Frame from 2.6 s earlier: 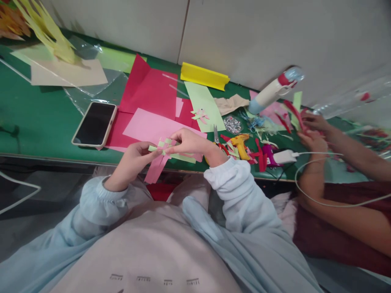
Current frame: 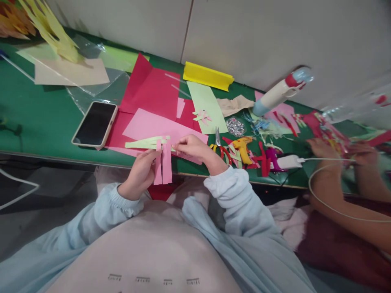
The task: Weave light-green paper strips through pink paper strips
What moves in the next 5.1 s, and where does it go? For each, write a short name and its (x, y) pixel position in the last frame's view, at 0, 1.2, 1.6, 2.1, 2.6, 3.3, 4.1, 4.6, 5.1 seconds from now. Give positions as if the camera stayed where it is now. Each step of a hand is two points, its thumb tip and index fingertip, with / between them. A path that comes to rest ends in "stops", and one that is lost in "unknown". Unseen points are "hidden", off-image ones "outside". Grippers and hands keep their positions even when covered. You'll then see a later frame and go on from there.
left hand: (164, 150)/(158, 156) (152, 161)/(159, 157) (149, 154)/(154, 149) (156, 153)/(163, 149) (153, 151)/(162, 147) (156, 152)/(162, 151) (152, 149)/(161, 151) (157, 149)/(165, 148) (156, 149)/(160, 152)
right hand: (170, 146)/(179, 153) (173, 151)/(172, 153) (172, 152)/(170, 153) (173, 152)/(172, 153) (175, 152)/(171, 152) (174, 151)/(170, 153) (174, 152)/(169, 153) (176, 152)/(168, 153) (177, 152)/(169, 158)

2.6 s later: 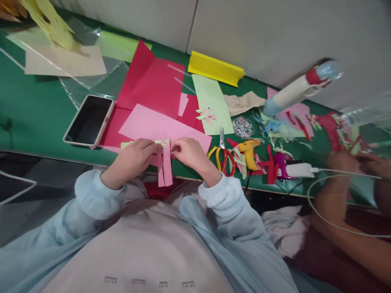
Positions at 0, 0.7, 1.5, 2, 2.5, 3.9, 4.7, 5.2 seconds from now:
left hand: (151, 152)/(161, 147) (154, 153)/(160, 151) (150, 150)/(159, 151) (155, 149)/(164, 148) (155, 149)/(158, 152) (155, 152)/(159, 152) (154, 152)/(157, 152) (159, 160)/(159, 153)
right hand: (174, 153)/(171, 153) (174, 152)/(169, 154) (174, 153)/(168, 154) (175, 153)/(167, 153) (177, 154)/(167, 160) (168, 166)/(171, 166) (168, 164)/(171, 163) (186, 160)/(174, 159)

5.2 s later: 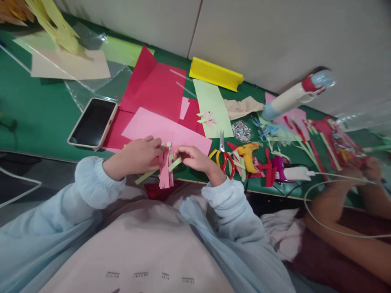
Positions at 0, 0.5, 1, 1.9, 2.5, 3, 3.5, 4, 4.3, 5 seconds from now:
left hand: (161, 162)/(160, 155) (161, 163)/(160, 157) (155, 158)/(164, 153) (152, 154)/(164, 151) (155, 154)/(166, 148) (159, 185)/(163, 183) (162, 183)/(164, 182) (164, 181)/(165, 181) (172, 183)/(174, 181) (160, 172)/(161, 172)
right hand: (187, 163)/(176, 162) (184, 163)/(174, 160) (182, 161)/(177, 160) (182, 152)/(179, 148) (176, 147)/(176, 151) (177, 147)/(178, 150) (178, 147)/(179, 151) (178, 147)/(179, 151) (177, 148)/(179, 152) (173, 143)/(173, 143)

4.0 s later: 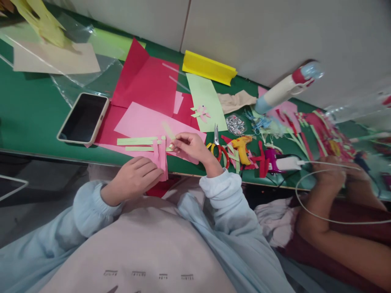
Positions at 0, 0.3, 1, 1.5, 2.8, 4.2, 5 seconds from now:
left hand: (159, 175)/(160, 175) (168, 177)/(169, 175) (155, 166)/(156, 166) (150, 164)/(154, 164) (146, 159)/(149, 158) (157, 164)/(161, 161) (157, 164)/(161, 162)
right hand: (172, 141)/(173, 146) (171, 142)/(173, 147) (166, 137)/(167, 137) (166, 130)/(168, 133) (174, 134)/(175, 138) (168, 143)/(167, 148) (169, 144)/(167, 149)

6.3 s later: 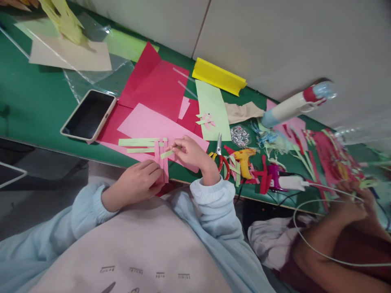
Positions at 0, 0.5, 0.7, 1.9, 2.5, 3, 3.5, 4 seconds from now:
left hand: (161, 179)/(160, 178) (161, 179)/(161, 179) (160, 176)/(159, 177) (158, 166)/(160, 166) (152, 155)/(152, 150) (155, 155)/(152, 153) stops
right hand: (173, 148)/(171, 154) (172, 148)/(170, 154) (173, 149)/(171, 154) (171, 145)/(170, 150) (169, 145)/(168, 149) (169, 145)/(167, 149) (167, 145)/(166, 149) (164, 146)/(164, 144)

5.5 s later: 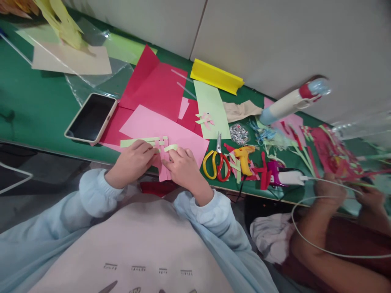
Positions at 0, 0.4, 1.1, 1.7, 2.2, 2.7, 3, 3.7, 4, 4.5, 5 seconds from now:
left hand: (155, 156)/(156, 152) (150, 152)/(152, 156) (134, 152)/(129, 156) (135, 156)/(137, 155) (154, 165)/(161, 161) (156, 168)/(162, 165) (155, 168)/(162, 165) (155, 155)/(159, 154) (154, 158)/(159, 156) (151, 159)/(157, 158) (141, 149)/(149, 148)
right hand: (166, 163)/(162, 161) (164, 163)/(165, 164) (166, 163)/(163, 162) (167, 164)/(162, 161) (177, 153)/(170, 145) (169, 155)/(167, 151) (170, 154)/(166, 151) (168, 156)/(167, 157) (166, 156)/(164, 153) (158, 146)/(167, 146) (157, 148)/(164, 147)

